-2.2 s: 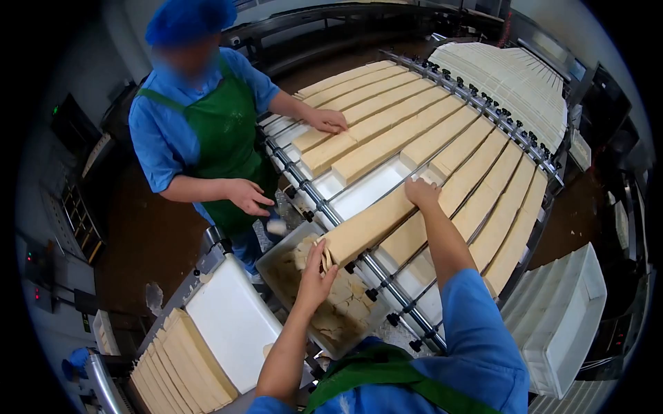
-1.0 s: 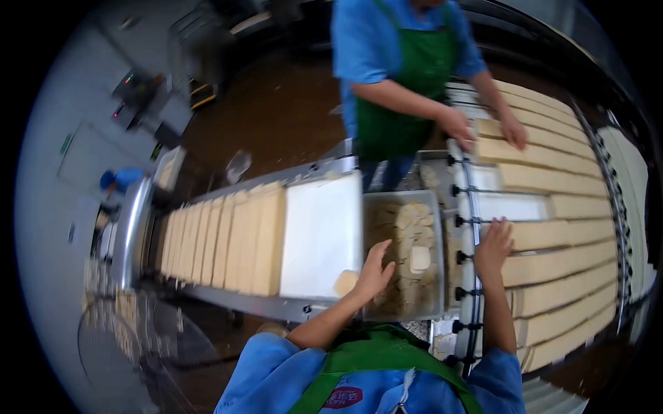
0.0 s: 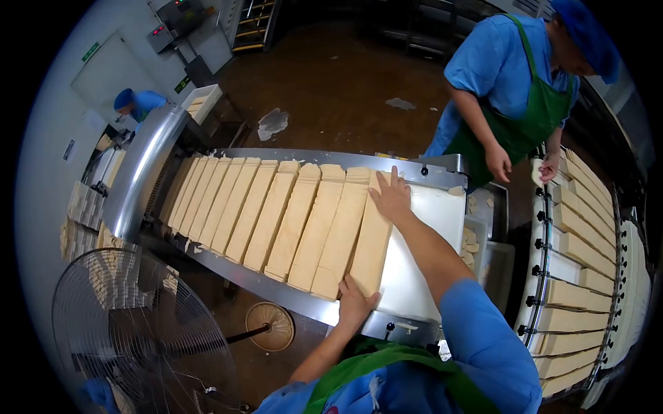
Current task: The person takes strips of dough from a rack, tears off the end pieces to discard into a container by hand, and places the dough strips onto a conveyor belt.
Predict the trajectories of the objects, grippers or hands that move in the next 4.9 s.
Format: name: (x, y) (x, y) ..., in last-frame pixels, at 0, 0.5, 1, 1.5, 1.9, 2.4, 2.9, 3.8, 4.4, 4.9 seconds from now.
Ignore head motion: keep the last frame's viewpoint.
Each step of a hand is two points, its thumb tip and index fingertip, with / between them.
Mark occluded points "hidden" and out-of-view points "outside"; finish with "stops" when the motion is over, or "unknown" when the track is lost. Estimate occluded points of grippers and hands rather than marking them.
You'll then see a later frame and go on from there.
long dough strip: (373, 236) (424, 251) (531, 273) (558, 264) (567, 269) (560, 268) (575, 272) stops
long dough strip: (316, 228) (316, 228) (316, 228) (316, 228) (316, 228) (316, 228) (316, 228) (363, 234) (428, 253) (513, 362)
small dough end piece: hidden hidden hidden (549, 254) (555, 260) (544, 278) hidden hidden hidden hidden
left hand: (377, 296)/(347, 276) (400, 307)/(385, 279) (492, 291)/(502, 262) (545, 267)/(552, 249) (553, 267)/(557, 256) (537, 283)/(542, 271) (418, 299)/(413, 283) (367, 292)/(337, 274) (396, 298)/(381, 269) (481, 360)/(506, 351)
right hand: (371, 191)/(381, 172) (440, 215)/(463, 205) (561, 263)/(571, 270) (580, 270)/(577, 274) (584, 274)/(586, 277) (573, 266)/(582, 270) (529, 262)/(542, 250) (357, 189)/(365, 170) (447, 222)/(472, 219) (547, 371)/(547, 380)

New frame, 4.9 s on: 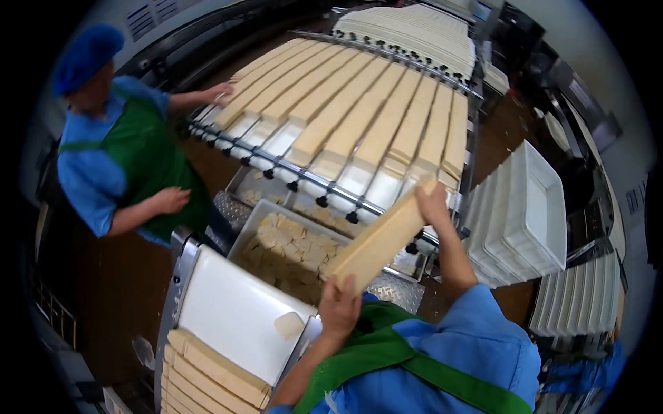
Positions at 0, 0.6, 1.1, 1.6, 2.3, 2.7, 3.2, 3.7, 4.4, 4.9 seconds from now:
long dough strip: (381, 238) (444, 230) (450, 207) (452, 199) (455, 195) (468, 180) (474, 181) (475, 180) (479, 179) (472, 177)
left hand: (351, 292)/(342, 273) (422, 294)/(439, 288) (430, 280)/(442, 270) (431, 274)/(442, 262) (420, 271)/(430, 261) (427, 261)/(432, 255) (380, 258)/(382, 243) (330, 297)/(323, 287) (300, 292)/(297, 289) (328, 292)/(321, 285)
right hand: (416, 187)/(432, 182) (441, 187)/(444, 190) (445, 178)/(452, 171) (444, 173)/(461, 169) (418, 150)/(424, 139) (440, 203)/(441, 185) (439, 250)/(438, 246) stops

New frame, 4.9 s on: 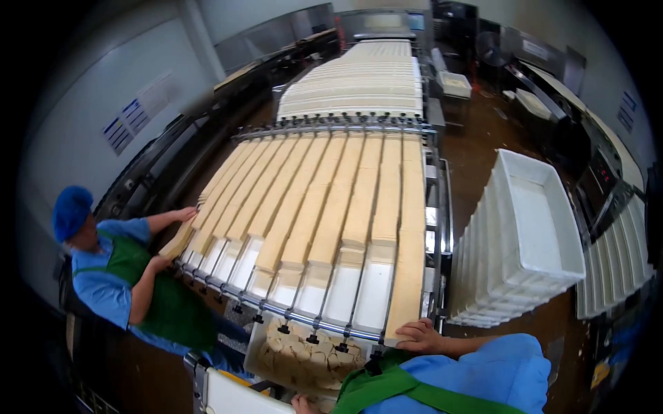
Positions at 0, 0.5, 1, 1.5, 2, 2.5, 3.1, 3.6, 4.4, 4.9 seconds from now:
long dough strip: (408, 285) (398, 287) (385, 293) (387, 281) (376, 297) stops
long dough strip: hidden outside outside outside outside outside outside (277, 363) (367, 297) (355, 284)
small dough end piece: hidden hidden hidden hidden hidden hidden hidden hidden (357, 353) (334, 352)
left hand: (314, 398)/(307, 393) (314, 402)/(311, 394) (308, 401)/(307, 395) (311, 401)/(310, 396) outside outside outside (291, 405)/(263, 397) (370, 354)/(350, 332) (339, 360)/(323, 338)
right hand: (406, 348)/(399, 346) (404, 349)/(398, 348) (395, 346)/(388, 347) (394, 335)/(390, 332) (329, 370)/(321, 370) outside/(217, 403) (215, 408)/(203, 389) (282, 322)/(299, 297) (376, 251)/(379, 235) (358, 339)/(353, 337)

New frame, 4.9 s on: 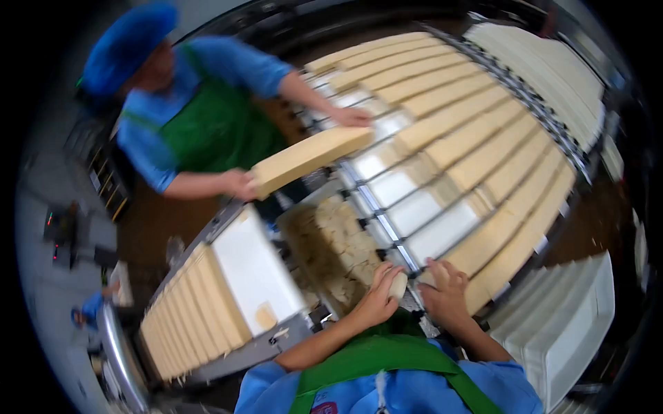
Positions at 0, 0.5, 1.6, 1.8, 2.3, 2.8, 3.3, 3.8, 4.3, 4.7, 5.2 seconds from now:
long dough strip: (224, 295) (224, 295) (236, 285) (247, 280) (318, 254) (425, 246) (440, 231) (465, 217) (461, 217) (470, 212) (470, 212)
long dough strip: (193, 313) (193, 313) (193, 313) (193, 313) (193, 313) (193, 313) (193, 313) (193, 313) (193, 313) (217, 295) (217, 294)
small dough end piece: hidden hidden hidden hidden hidden (375, 286) (405, 268) (377, 256) hidden hidden hidden
left hand: (393, 297)/(400, 267) (294, 307)/(278, 293) (253, 325)/(230, 324) (257, 326)/(233, 318) (284, 304)/(263, 283) (386, 300)/(381, 264) (414, 278)/(412, 246) (376, 266)/(374, 239) (277, 308)/(262, 297) (245, 334)/(225, 336) (244, 326)/(222, 328)
right hand: (426, 293)/(423, 288) (432, 280)/(431, 277) (201, 263)/(204, 245) (217, 252)/(222, 228) (327, 222)/(359, 206) (468, 198)/(478, 203) (480, 197)/(492, 192) (406, 264)/(405, 254) (386, 254)/(381, 246) (282, 275)/(280, 264) (200, 271)/(197, 252)

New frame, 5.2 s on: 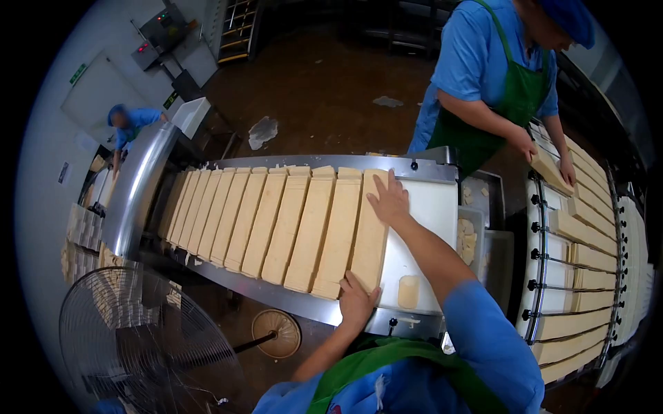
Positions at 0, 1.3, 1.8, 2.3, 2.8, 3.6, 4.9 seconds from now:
long dough strip: (370, 236) (537, 298) (544, 297) (567, 304) (561, 301) (564, 299) (568, 301)
flat square dough scrap: (408, 291) (408, 291) (408, 291) (408, 291) (408, 291) (408, 291) (393, 286)
left hand: (377, 290)/(345, 273) (528, 316)/(543, 286) (540, 316)/(554, 290) (531, 303)/(546, 285) (456, 329)/(460, 325) (462, 326)/(461, 323) (394, 284)/(385, 275)
right hand: (370, 197)/(380, 176) (571, 297)/(569, 302) (573, 299)/(575, 302) (550, 309)/(565, 299) (542, 307)/(548, 301) (542, 303)/(546, 297) (544, 291)/(560, 284)

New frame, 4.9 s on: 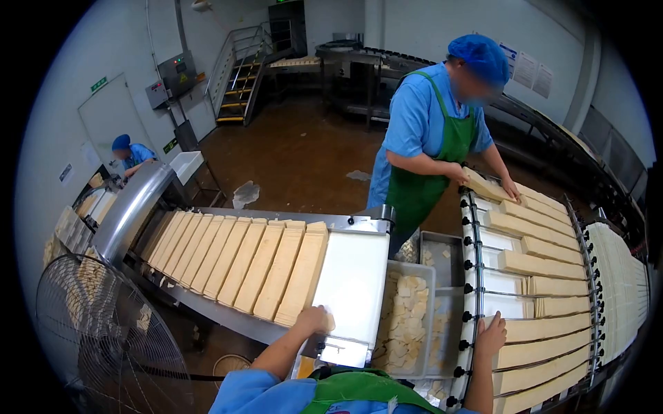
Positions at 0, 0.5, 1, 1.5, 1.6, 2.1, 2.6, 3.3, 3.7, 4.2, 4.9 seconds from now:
long dough strip: (304, 272) (304, 272) (305, 272) (305, 269) (304, 269) (361, 279) (477, 292) (522, 301) (533, 301) (533, 297) (510, 297)
long dough strip: (259, 267) (259, 267) (259, 267) (259, 267) (259, 267) (259, 267) (259, 267) (259, 267) (259, 267) (259, 267) (305, 277)
small dough end piece: hidden hidden hidden hidden hidden hidden hidden (479, 299) (487, 302) (450, 313) hidden
left hand: (328, 319)/(321, 312) (373, 328)/(372, 317) (302, 328)/(282, 315) (311, 322)/(289, 304) (312, 322)/(289, 304) (336, 323)/(321, 301) (432, 308)/(436, 280) (478, 311)/(489, 286) (486, 308)/(494, 290) (447, 314)/(451, 296) (302, 321)/(277, 306)
right hand: (483, 322)/(500, 312) (485, 323)/(503, 318) (437, 304)/(455, 292) (311, 240)/(323, 226) (310, 236)/(322, 225) (375, 259)/(401, 250) (510, 290)/(518, 300) (535, 302)/(537, 306) (525, 299)/(532, 292) (486, 299)/(490, 293) (380, 281)/(383, 272)

